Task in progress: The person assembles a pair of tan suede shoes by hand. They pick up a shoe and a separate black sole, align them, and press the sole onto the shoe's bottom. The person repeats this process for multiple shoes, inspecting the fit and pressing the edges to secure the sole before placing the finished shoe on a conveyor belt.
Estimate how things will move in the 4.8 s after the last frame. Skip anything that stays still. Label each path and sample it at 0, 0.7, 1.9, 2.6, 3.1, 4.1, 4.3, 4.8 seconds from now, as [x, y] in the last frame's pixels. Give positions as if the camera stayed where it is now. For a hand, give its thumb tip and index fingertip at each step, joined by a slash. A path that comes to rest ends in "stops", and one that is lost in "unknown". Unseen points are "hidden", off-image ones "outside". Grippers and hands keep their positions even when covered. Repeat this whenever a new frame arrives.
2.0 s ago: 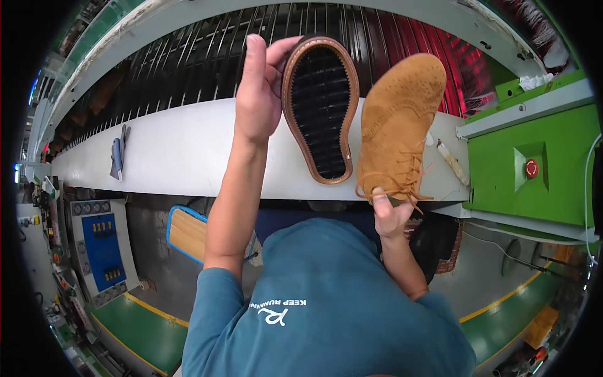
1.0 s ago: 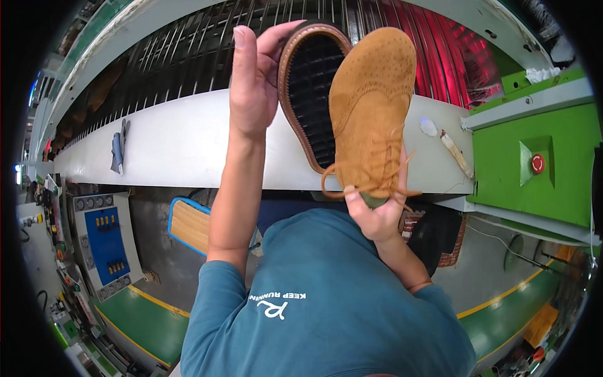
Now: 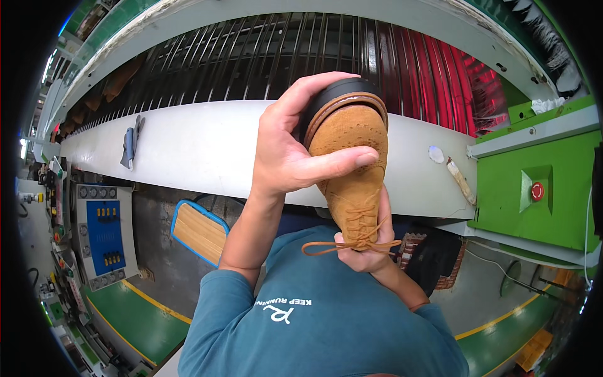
tan suede shoe upper: [351, 175] [352, 174] [351, 179] [351, 180] [352, 180] [413, 162] [410, 165] [405, 158]
black sole with brown rim: [343, 96] [341, 96] [341, 97] [341, 98] [343, 98] [385, 118] [382, 120] [369, 119]
left hand: [366, 159]/[349, 77] [370, 153]/[348, 80] [364, 150]/[341, 66] [367, 151]/[342, 78] [368, 152]/[343, 73] [367, 162]/[361, 119] [366, 157]/[362, 118] [358, 146]/[352, 116]
right hand: [337, 239]/[375, 176] [338, 237]/[375, 175] [341, 247]/[376, 181] [340, 250]/[376, 181] [339, 249]/[377, 181] [400, 231]/[410, 184] [403, 224]/[413, 178] [405, 220]/[410, 173]

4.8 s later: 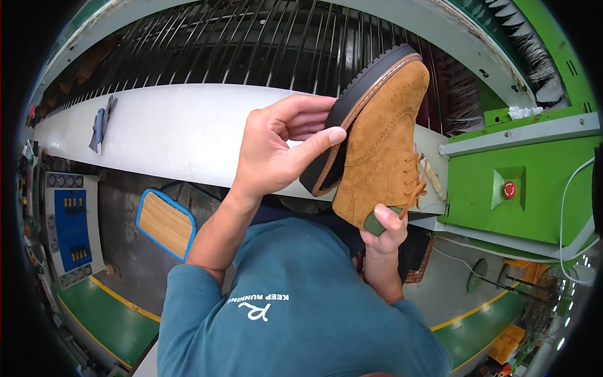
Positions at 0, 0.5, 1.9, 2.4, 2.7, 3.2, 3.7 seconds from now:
tan suede shoe upper: [383, 149] [386, 140] [346, 153] [260, 115] [260, 118] [271, 119] [294, 115]
black sole with brown rim: [351, 108] [352, 98] hidden [323, 103] [321, 102] [335, 103] [336, 105]
left hand: [340, 133]/[336, 103] [336, 121]/[336, 104] [289, 172]/[297, 113] [276, 140]/[260, 80] [275, 140]/[262, 87] [279, 142]/[258, 92] [290, 147]/[273, 91]
right hand: [380, 211]/[385, 166] [365, 204]/[380, 170] [380, 170]/[371, 136] [419, 78]/[356, 20] [379, 64]/[297, 29] [367, 62]/[316, 42] [364, 74]/[317, 49]

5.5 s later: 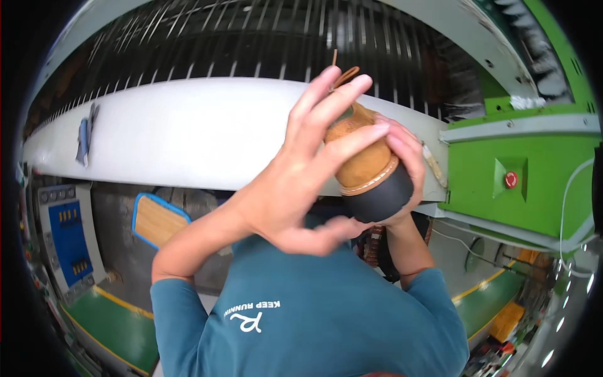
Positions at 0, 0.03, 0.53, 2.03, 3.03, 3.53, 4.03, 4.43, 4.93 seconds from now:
tan suede shoe upper: [360, 151] [371, 150] [451, 165] [444, 148] [303, 129] [300, 123] [317, 126] [321, 132] [313, 132]
black sole with brown rim: [379, 196] [386, 196] [441, 196] [433, 169] [304, 165] [299, 157] [316, 155] [326, 159] [332, 158]
left hand: [353, 211]/[379, 121] [368, 218]/[396, 120] [438, 212]/[462, 141] [435, 189]/[452, 129] [291, 190]/[288, 111] [272, 176]/[275, 104] [300, 158]/[320, 89] [291, 157]/[315, 91] [302, 179]/[296, 85]
right hand: [339, 227]/[393, 131] [353, 227]/[401, 131] [488, 204]/[451, 161] [508, 151]/[469, 82] [335, 152]/[353, 113] [316, 160]/[351, 114] [315, 163]/[349, 121] [345, 173]/[359, 125] [348, 203]/[394, 105]

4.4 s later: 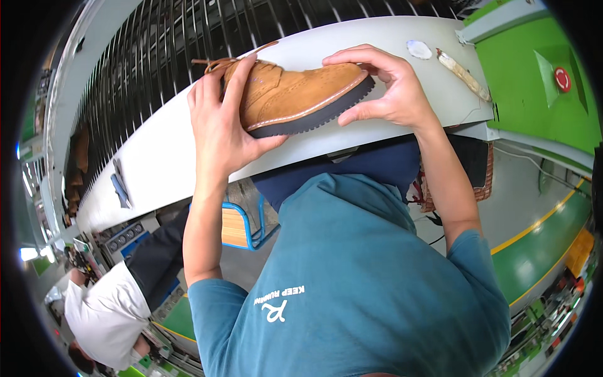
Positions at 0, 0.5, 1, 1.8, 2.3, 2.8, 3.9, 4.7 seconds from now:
tan suede shoe upper: [287, 91] [271, 98] [270, 87] [276, 93] [193, 23] hidden hidden hidden
black sole with brown rim: [316, 115] [318, 112] [278, 124] [284, 130] [206, 102] hidden hidden hidden
left hand: [280, 128]/[257, 55] [283, 152]/[229, 64] [251, 135]/[195, 94] [276, 149]/[233, 94] [203, 123]/[153, 102] [222, 124]/[203, 117] [216, 125]/[200, 120] [338, 101]/[287, 62]
right hand: [342, 123]/[331, 61] [337, 164]/[343, 20] [326, 122]/[316, 30] [323, 135]/[321, 56] [318, 108]/outside unknown

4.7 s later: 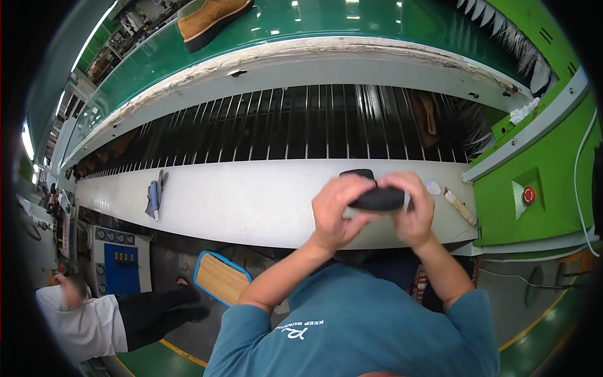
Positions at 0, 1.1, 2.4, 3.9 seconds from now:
tan suede shoe upper: [426, 118] [422, 114] [402, 164] [347, 219]
black sole with brown rim: [372, 193] [326, 179] [318, 180] [328, 160]
left hand: [384, 213]/[367, 184] [292, 137]/[302, 143] [270, 135]/[299, 135] [352, 206]/[328, 142]
right hand: [381, 204]/[388, 182] [414, 125]/[427, 113] [386, 200]/[421, 162] [345, 273]/[376, 213]

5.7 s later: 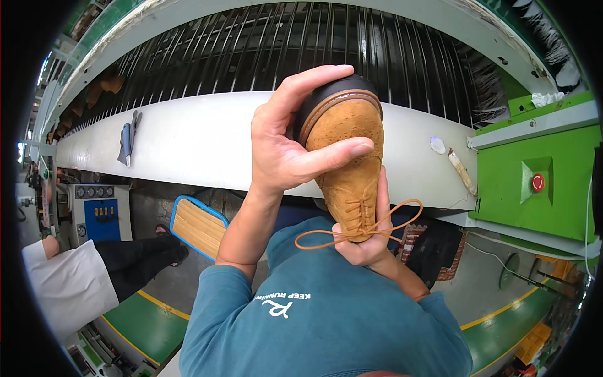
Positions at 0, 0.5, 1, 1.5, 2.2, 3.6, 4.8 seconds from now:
tan suede shoe upper: [347, 170] [342, 168] [342, 170] [343, 174] [327, 183] [408, 137] [403, 139]
black sole with brown rim: [335, 94] [336, 93] [338, 95] [339, 106] [322, 125] [375, 108] [427, 173]
left hand: [363, 144]/[335, 64] [362, 148]/[332, 65] [361, 150]/[340, 75] [349, 155]/[334, 83] [322, 172]/[322, 105] [375, 138]/[365, 95] [355, 178]/[344, 151]
right hand: [338, 232]/[377, 165] [335, 232]/[375, 166] [337, 231]/[378, 170] [336, 230]/[382, 173] [327, 226]/[363, 179] [405, 184]/[408, 136] [422, 124]/[413, 100]

